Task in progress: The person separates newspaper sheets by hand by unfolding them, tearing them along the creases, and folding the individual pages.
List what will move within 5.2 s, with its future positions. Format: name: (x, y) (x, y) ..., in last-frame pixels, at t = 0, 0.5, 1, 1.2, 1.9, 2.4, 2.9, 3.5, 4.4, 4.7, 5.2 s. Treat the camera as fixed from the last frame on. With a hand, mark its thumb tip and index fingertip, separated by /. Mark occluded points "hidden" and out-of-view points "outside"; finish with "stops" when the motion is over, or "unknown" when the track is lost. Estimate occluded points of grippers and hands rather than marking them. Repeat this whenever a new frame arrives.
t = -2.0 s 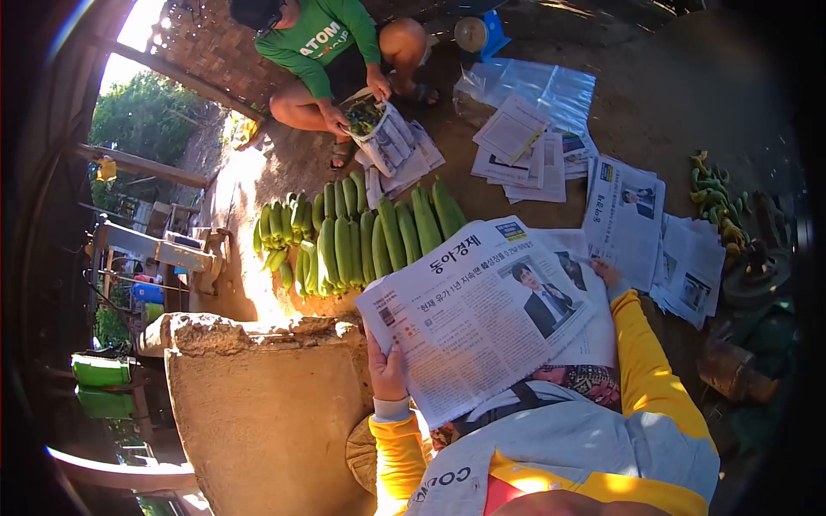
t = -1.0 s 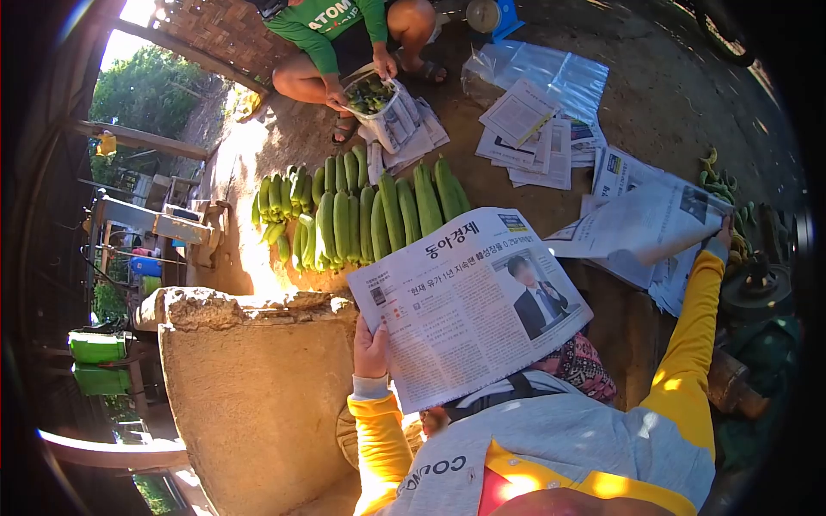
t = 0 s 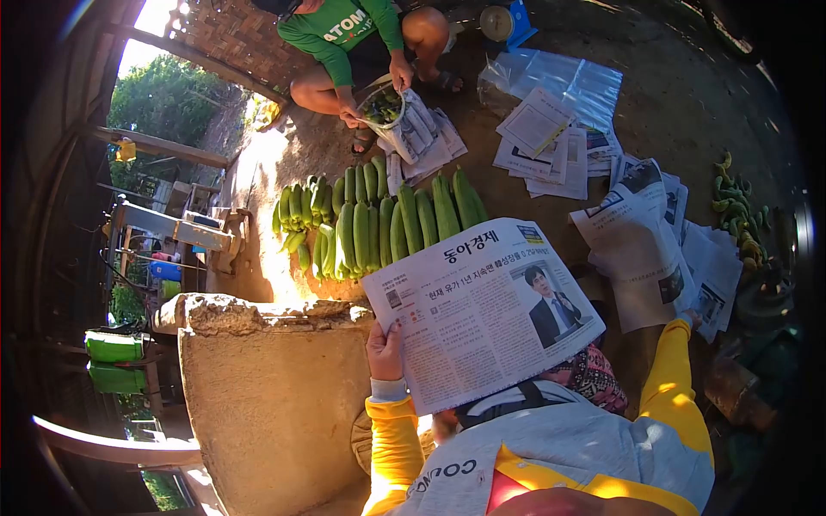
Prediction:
newspaper sheet with suited man's portrait: (483, 312) (489, 310) (489, 311) (487, 308) (483, 307) (486, 309) (491, 306) (499, 300) (486, 306) (488, 305) (479, 325)
left hand: (397, 326)/(397, 312) (332, 314)/(328, 304) (392, 311)/(369, 294) (390, 315)/(382, 300) (388, 314)/(378, 297) (388, 320)/(372, 304) (387, 322)/(367, 307) (399, 303)/(394, 297) (382, 301)/(381, 293) (379, 308)/(379, 300) (394, 335)/(392, 327)
right hand: (697, 300)/(704, 307) (691, 218)/(670, 199) (586, 229)/(573, 227) (568, 252)/(562, 251) (556, 249)/(559, 237) (561, 246)/(559, 235) (571, 240)/(573, 231) (576, 242)/(577, 235) (561, 253)/(558, 248) (567, 237)/(565, 232) (468, 274)/(453, 230)

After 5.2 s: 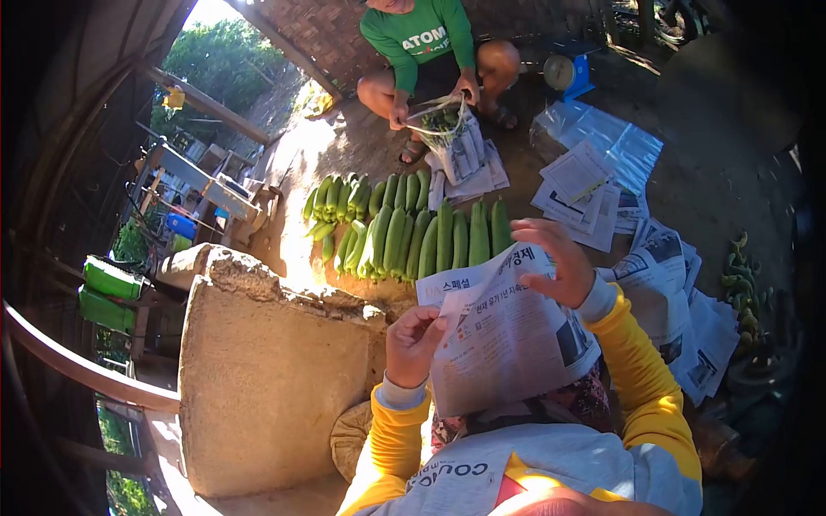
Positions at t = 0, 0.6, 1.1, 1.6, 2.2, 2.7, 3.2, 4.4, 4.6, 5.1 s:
newspaper sheet with suited man's portrait: (510, 333) (508, 326) (526, 316) (519, 304) (512, 369) (500, 309) (512, 307) (470, 281) (477, 275) (496, 275)
single newspaper page with two dark pictures: hidden hidden hidden hidden (503, 302) (550, 242) (582, 271) (599, 257) stops
left hand: (442, 320)/(440, 313) (395, 323)/(399, 316) (399, 302)/(397, 299) (548, 332)/(544, 318) (532, 436)/(548, 414) (512, 414)/(527, 396) (477, 390)/(484, 366) (479, 313)/(485, 296) (496, 323)/(494, 296) (509, 330)/(498, 306)
right hand: (524, 276)/(521, 236) (599, 248)/(599, 238) (620, 251)/(618, 248) (561, 339)/(558, 325) (582, 258)/(578, 260) (633, 221)/(634, 221) (636, 277)/(637, 278) (498, 334)/(494, 304) (507, 323)/(503, 285) (521, 329)/(510, 295)

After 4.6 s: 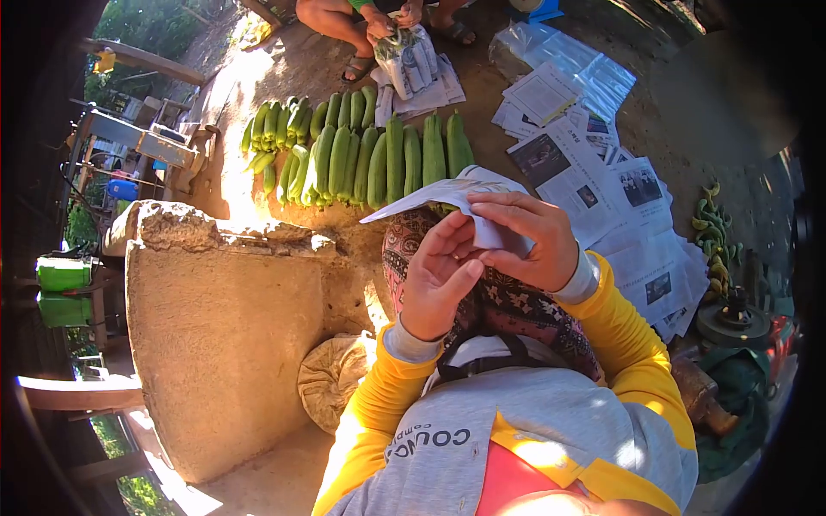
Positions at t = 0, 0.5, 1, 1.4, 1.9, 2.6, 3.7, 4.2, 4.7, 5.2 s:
newspaper sheet with suited man's portrait: (445, 193) (470, 193) (480, 195) (490, 196) (492, 195) (492, 196) (490, 195) (521, 164) (513, 190) (463, 223)
left hand: (473, 255)/(468, 220) (490, 263)/(474, 232) (490, 261)/(477, 238) (496, 262)/(482, 242) (492, 262)/(481, 247) (496, 260)/(497, 250) (488, 251)/(491, 246) (415, 238)/(423, 236) (357, 225)/(374, 205) (275, 302)/(288, 252)
right hand: (487, 254)/(481, 206) (505, 262)/(490, 218) (505, 266)/(490, 225) (507, 270)/(495, 226) (510, 268)/(497, 227) (516, 251)/(513, 237) (518, 243)/(511, 230) (545, 13)/(545, 12) (528, 110)/(514, 78) (596, 254)/(603, 228)

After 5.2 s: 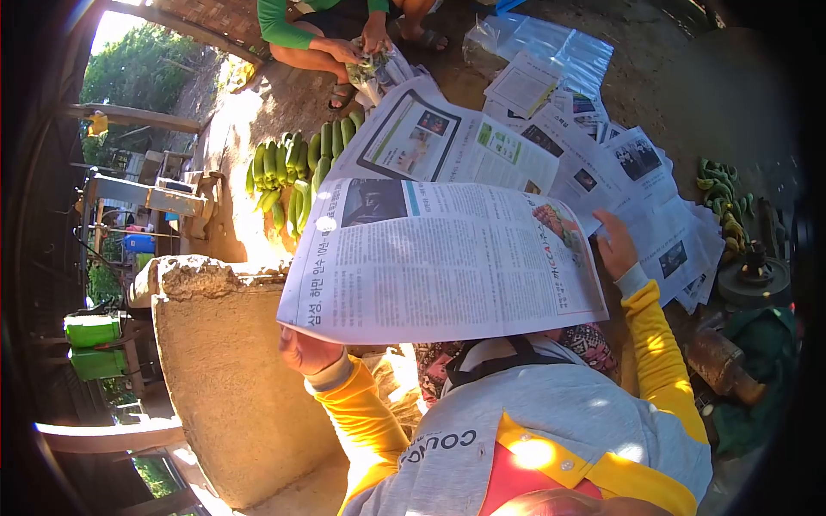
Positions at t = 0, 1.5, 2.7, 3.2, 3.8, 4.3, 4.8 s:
newspaper sheet with suited man's portrait: (445, 239) (486, 314) (438, 151) (509, 242) (504, 264) (549, 250) (545, 251)
newspaper sheet with dark photos and green advert: (652, 206) (652, 206) (652, 206) (652, 206) (652, 206) (692, 195) (713, 188)
left hand: (283, 337)/(288, 292) (352, 331)/(298, 314) (265, 280)/(272, 270) (350, 326)/(339, 303) (349, 334)/(346, 309) (450, 330)/(426, 290) (498, 343)/(512, 295)
right hand: (595, 240)/(598, 213) (678, 238)/(665, 203) (607, 155)/(597, 145) (608, 247)/(611, 233) (616, 289)/(630, 265) unknown

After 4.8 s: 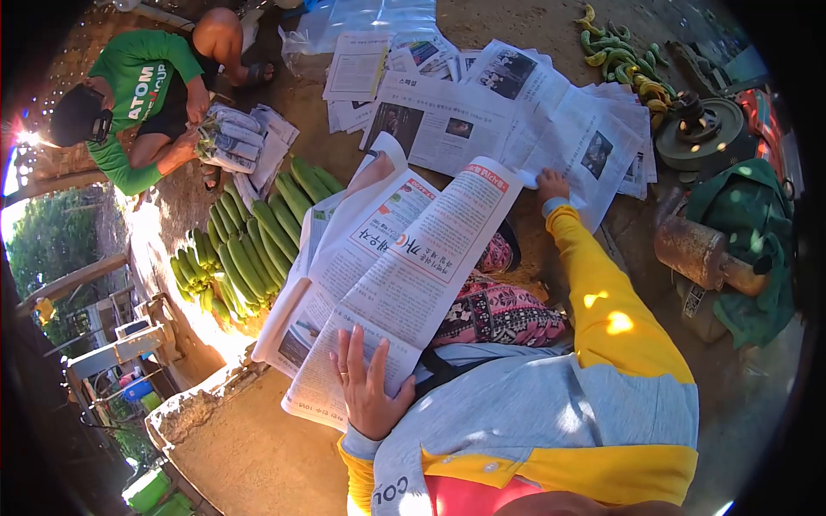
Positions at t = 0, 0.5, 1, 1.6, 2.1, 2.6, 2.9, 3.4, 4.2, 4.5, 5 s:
newspaper sheet with suited man's portrait: (394, 284) (375, 290) (461, 241) stops
newspaper sheet with dark photos and green advert: (552, 123) (570, 80) (163, 203) (274, 376) (324, 310) (352, 262) (360, 252) (370, 250) (361, 253) (357, 262) (222, 394)
small stack of folded newspaper pages: (632, 142) (632, 142) (632, 142) (632, 142) (632, 142) (632, 142) (624, 138) (620, 135) (636, 123) (616, 142) (581, 191)
left hand: (405, 382)/(384, 343) (394, 372)/(366, 341) (341, 383)/(307, 351) (238, 409)/(234, 378) (304, 369)/(297, 351) (315, 364)/(304, 345) (318, 362)/(315, 348) (316, 355)/(322, 350) (316, 360)/(311, 344) stops
right hand: (543, 183)/(538, 177) (630, 67)/(633, 64) (154, 260)/(143, 243) (329, 365)/(328, 359) (344, 362)/(343, 351) (603, 181)/(605, 184) (598, 178)/(599, 187) (602, 163)/(595, 167) (629, 135)/(629, 136) (615, 183)/(627, 181) (354, 361)/(331, 352)

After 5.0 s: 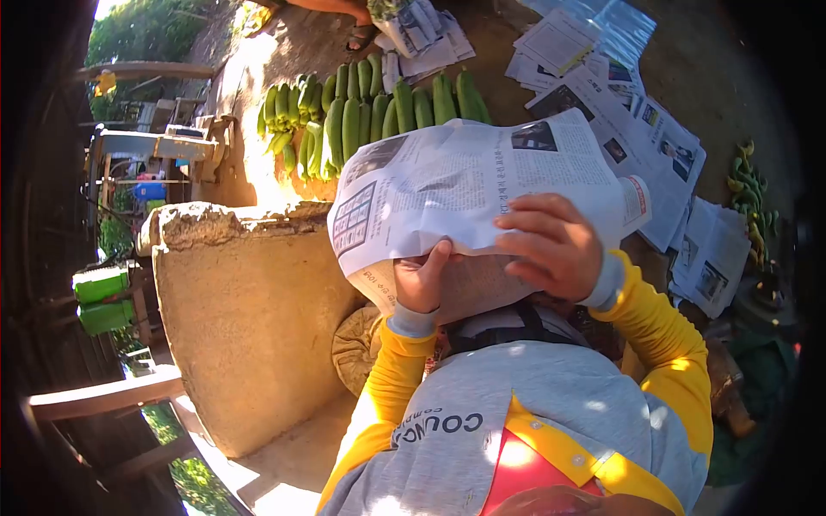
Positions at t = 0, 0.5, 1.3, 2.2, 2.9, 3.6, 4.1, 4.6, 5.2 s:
newspaper sheet with suited man's portrait: (484, 286) (484, 286) (484, 286) (484, 286) (462, 285) (379, 200) (369, 184) (363, 200) (363, 199)
newspaper sheet with dark photos and green advert: (471, 187) (414, 212) (398, 174) (428, 174) (452, 193) (514, 197) (503, 188) (496, 188) (479, 196)
left hand: (443, 242)/(442, 230) (451, 255)/(445, 240) (488, 297)/(473, 257) (481, 305)/(469, 282) (333, 289)/(333, 281) (402, 334)/(403, 334) (428, 336)/(418, 313) (440, 324)/(418, 303) (332, 290)/(327, 279)
right hand: (518, 263)/(512, 240) (456, 269)/(449, 241) outside (531, 226)/(507, 214) (604, 113)/(583, 94) (658, 198)/(653, 176) (631, 217)/(644, 195) (662, 197)/(665, 187) (660, 208)/(656, 177)

